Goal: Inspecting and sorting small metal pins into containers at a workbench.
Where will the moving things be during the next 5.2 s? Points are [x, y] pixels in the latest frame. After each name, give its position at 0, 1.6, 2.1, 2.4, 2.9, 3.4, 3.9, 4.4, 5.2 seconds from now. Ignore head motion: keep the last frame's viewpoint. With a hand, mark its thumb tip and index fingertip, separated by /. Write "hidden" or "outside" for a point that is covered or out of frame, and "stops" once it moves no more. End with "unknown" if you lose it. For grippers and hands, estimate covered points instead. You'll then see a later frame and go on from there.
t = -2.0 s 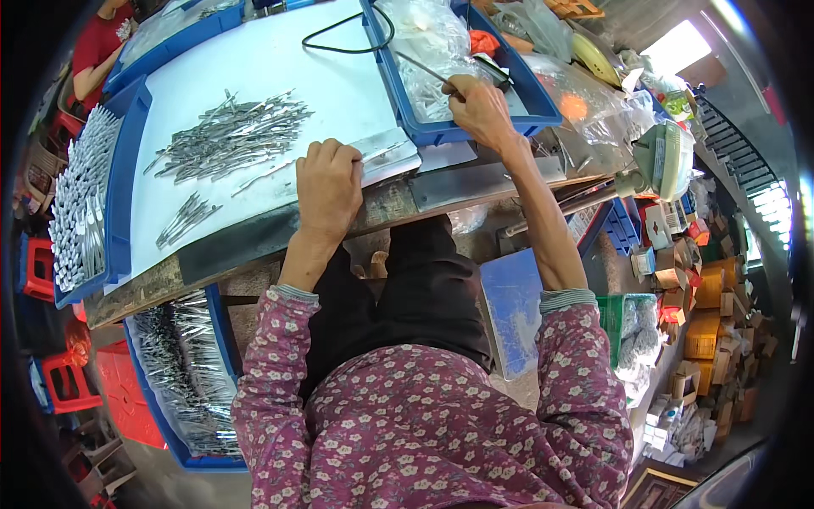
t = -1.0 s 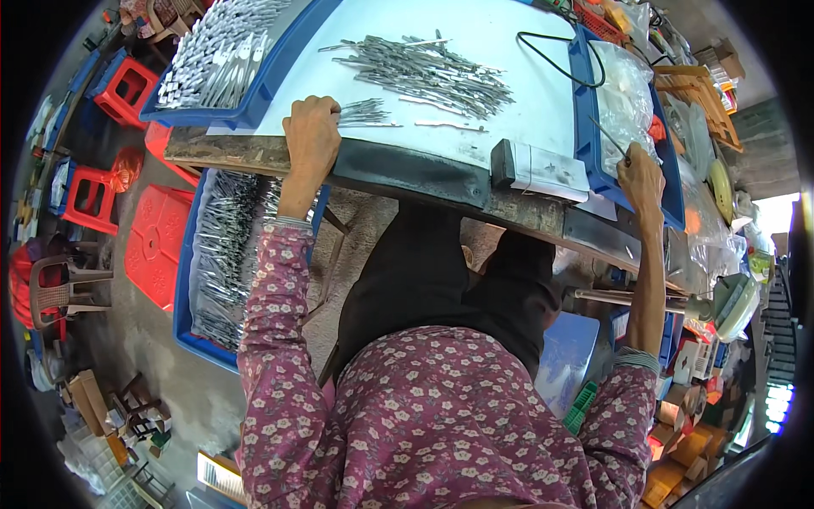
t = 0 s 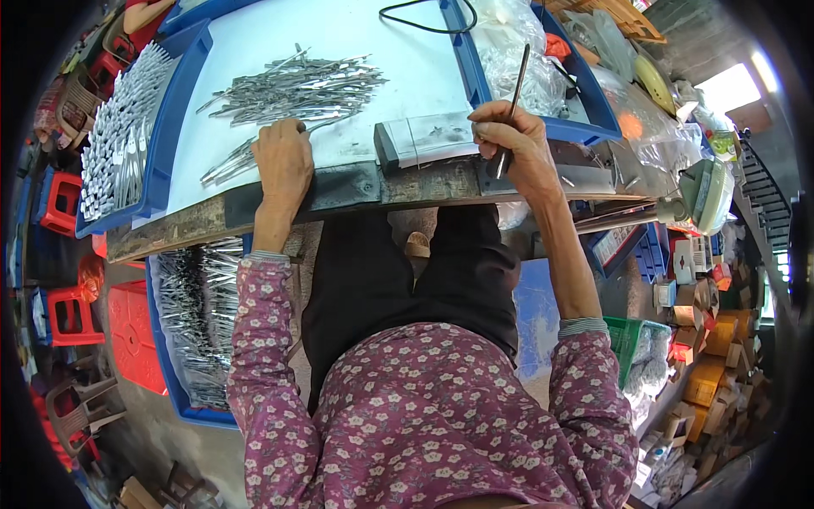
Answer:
dark-handled metal hand tool: [513, 112] [449, 194] [446, 190] [458, 151] [475, 90] [516, 90] [502, 112] [567, 109] [494, 81]
thin metal pin: [323, 123] [415, 156] [411, 158] [423, 144] [421, 143] [426, 144] [423, 144] [440, 138] [297, 155]
small white plastic sleeve: [474, 131] [429, 161] [421, 159] [439, 146] hidden hidden hidden hidden hidden
left hand: [303, 135]/[302, 131] [411, 151]/[416, 146] [405, 149]/[411, 147] [414, 139]/[417, 140] [411, 147]/[409, 144] [413, 146]/[411, 143] [411, 146]/[409, 144] [425, 144]/[425, 137] [286, 169]/[283, 165]
right hand: [483, 127]/[474, 117] [463, 180]/[445, 161] [460, 182]/[440, 164] [465, 153]/[451, 142] [439, 98]/[433, 86] [443, 102]/[458, 90] [464, 106]/[480, 102] [536, 106]/[540, 111] [501, 96]/[509, 97]

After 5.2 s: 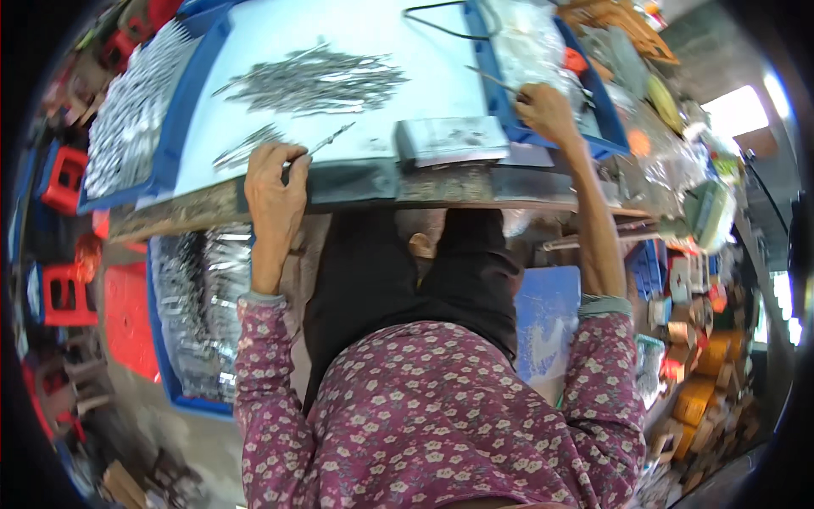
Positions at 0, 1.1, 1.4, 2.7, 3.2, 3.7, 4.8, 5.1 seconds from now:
dark-handled metal hand tool: [513, 90] [560, 84] [577, 104] [539, 135] [528, 140] [528, 140] [458, 218] [479, 169]
thin metal pin: hidden hidden hidden [351, 118] [347, 115] [366, 133] [434, 166] [442, 147]
small white plastic sleeve: hidden hidden hidden [508, 145] [505, 152] [482, 142] [443, 173] [454, 151]
left hand: [305, 158]/[302, 154] [292, 125]/[293, 119] [306, 118]/[307, 109] [323, 125]/[327, 118] [333, 125]/[326, 117] [341, 129]/[348, 120] [425, 158]/[436, 160] [433, 142]/[439, 141]
right hand: [519, 106]/[526, 107] [549, 105]/[545, 97] [557, 120]/[555, 116] [518, 152]/[522, 153] [514, 159]/[520, 159] [495, 159]/[503, 146] [475, 202]/[461, 179] [479, 168]/[469, 153]

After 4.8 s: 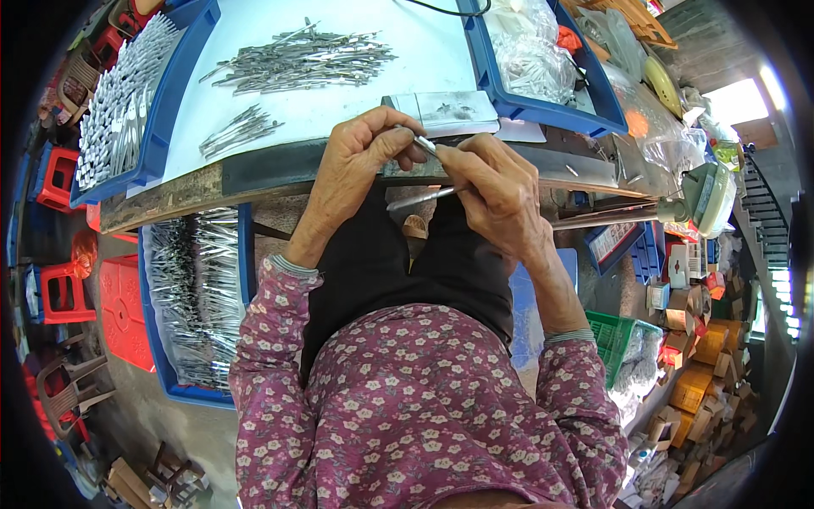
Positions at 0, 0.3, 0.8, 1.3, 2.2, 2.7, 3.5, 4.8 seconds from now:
dark-handled metal hand tool: [445, 192] [467, 141] [495, 74] [495, 67] [533, 92] [548, 78] [516, 63] [544, 84]
thin metal pin: [418, 139] [428, 120] [428, 120] [432, 121] [435, 119] [454, 118] [246, 139] hidden
small white plastic sleeve: [429, 145] [441, 124] hidden hidden hidden hidden hidden hidden
left hand: [408, 130]/[421, 132] [418, 114]/[425, 114] [414, 122]/[411, 116] [417, 124]/[415, 120] [416, 122]/[415, 118] [434, 121]/[436, 117] [236, 146]/[235, 144] [215, 91]/[215, 56]
right hand: [463, 175]/[447, 151] [468, 141]/[456, 126] [455, 88]/[449, 76] [462, 73]/[472, 70] [500, 93]/[503, 100] [550, 83]/[546, 76] [518, 72]/[524, 74] [551, 95]/[552, 88]

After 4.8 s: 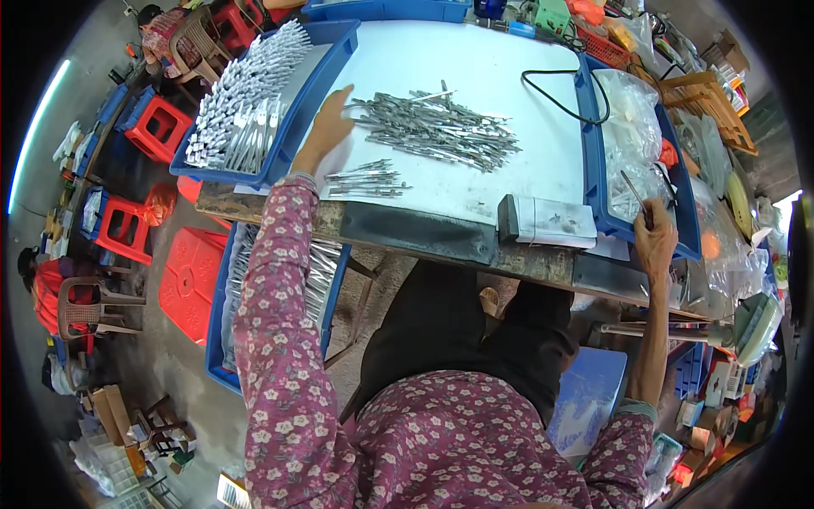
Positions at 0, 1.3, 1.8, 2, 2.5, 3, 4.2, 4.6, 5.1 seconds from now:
dark-handled metal hand tool: [640, 202] [646, 211] [641, 210] [641, 211] [639, 208] [638, 205] [655, 250] [587, 260] [528, 300]
thin metal pin: hidden hidden hidden hidden hidden hidden [487, 170] [508, 253] [497, 271]
large pile of metal pins: [436, 129] [450, 133] [466, 140] [468, 143] stops
small white plastic sleeve: hidden hidden hidden hidden hidden hidden [633, 232] [558, 249] [516, 266]
left hand: [344, 122]/[349, 87] [410, 140]/[407, 105] [441, 147]/[432, 112] [448, 151]/[439, 113] [461, 165]/[455, 119] [474, 184]/[481, 175] [473, 173]/[477, 166] [494, 248]/[499, 240] [499, 250]/[502, 245]
right hand: [643, 215]/[645, 208] [644, 220]/[647, 213] [640, 216]/[644, 211] [639, 214]/[643, 209] [640, 213]/[643, 208] [639, 211]/[642, 206] [629, 245]/[627, 228] [560, 267]/[568, 249] [531, 296]/[531, 277]

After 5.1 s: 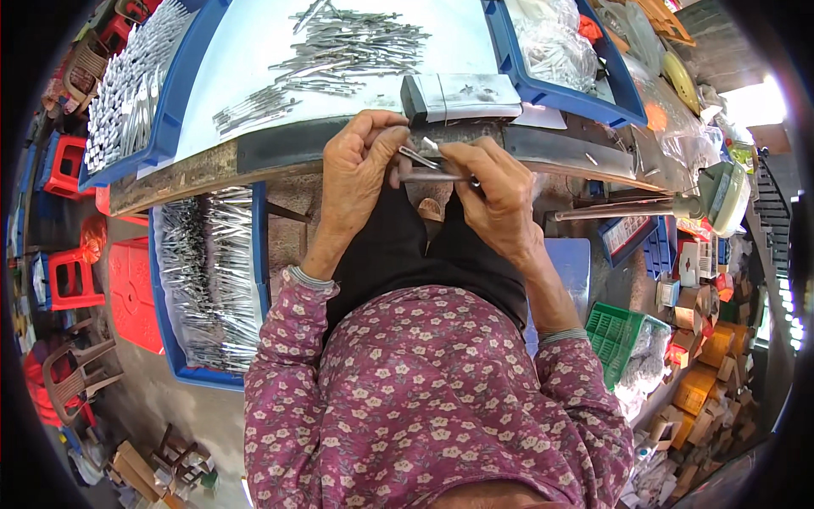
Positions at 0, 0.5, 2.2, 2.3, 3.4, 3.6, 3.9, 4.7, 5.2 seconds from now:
dark-handled metal hand tool: [455, 178] [444, 205] [506, 60] [512, 61] [593, 97] [605, 83] [549, 50] [546, 54] [557, 60]
thin metal pin: [410, 154] [416, 155] [453, 102] [454, 102] [472, 101] [478, 101] [455, 95] [239, 122] [261, 109]
small white plastic sleeve: [430, 144] [426, 160] hidden hidden hidden hidden hidden hidden hidden
left hand: [404, 130]/[408, 125] [418, 132]/[421, 130] [444, 103]/[443, 103] [443, 103]/[443, 103] [457, 102]/[460, 93] [462, 103]/[463, 97] [431, 101]/[429, 98] [234, 130]/[231, 125] [252, 115]/[251, 107]
right hand: [459, 175]/[449, 150] [455, 184]/[444, 164] [477, 75]/[488, 63] [480, 73]/[491, 63] [563, 85]/[564, 92] [585, 78]/[590, 78] [559, 65]/[553, 57] [562, 71]/[554, 62] [572, 76]/[567, 66]

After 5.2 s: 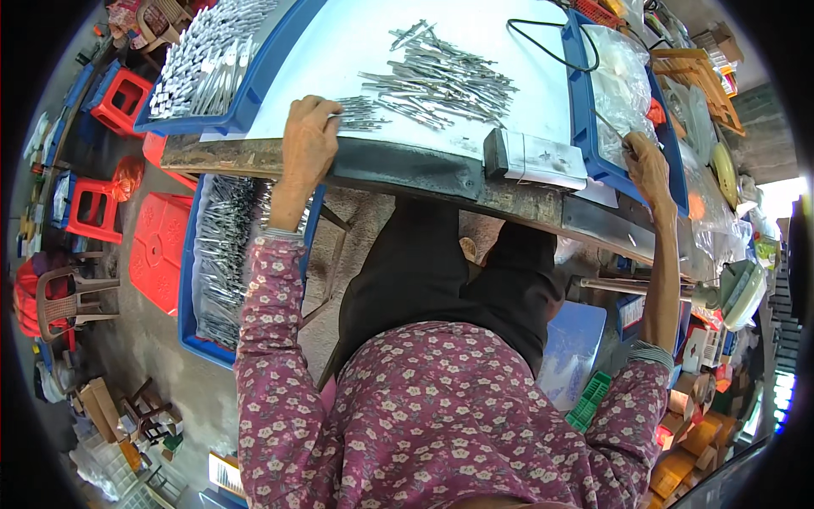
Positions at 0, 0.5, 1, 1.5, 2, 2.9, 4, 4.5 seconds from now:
dark-handled metal hand tool: [623, 140] [651, 144] [626, 149] [657, 151] [574, 157] [529, 240] [597, 146] [611, 141]
thin metal pin: hidden hidden hidden [411, 90] [501, 182] [522, 191] [528, 163] [530, 165]
small white plastic sleeve: hidden hidden hidden hidden [553, 175] [527, 198] hidden hidden
left hand: [337, 118]/[339, 111] [395, 101]/[394, 90] [396, 101]/[397, 93] [417, 95]/[416, 88] [503, 169]/[494, 173] [527, 173]/[518, 191] [516, 161]/[514, 157] [516, 161]/[517, 158]
right hand: [633, 158]/[630, 148] [640, 164]/[642, 159] [621, 167]/[624, 163] [641, 144]/[637, 142] [554, 194]/[547, 161] [544, 233]/[541, 211] [565, 141]/[563, 127] [577, 137]/[587, 133]

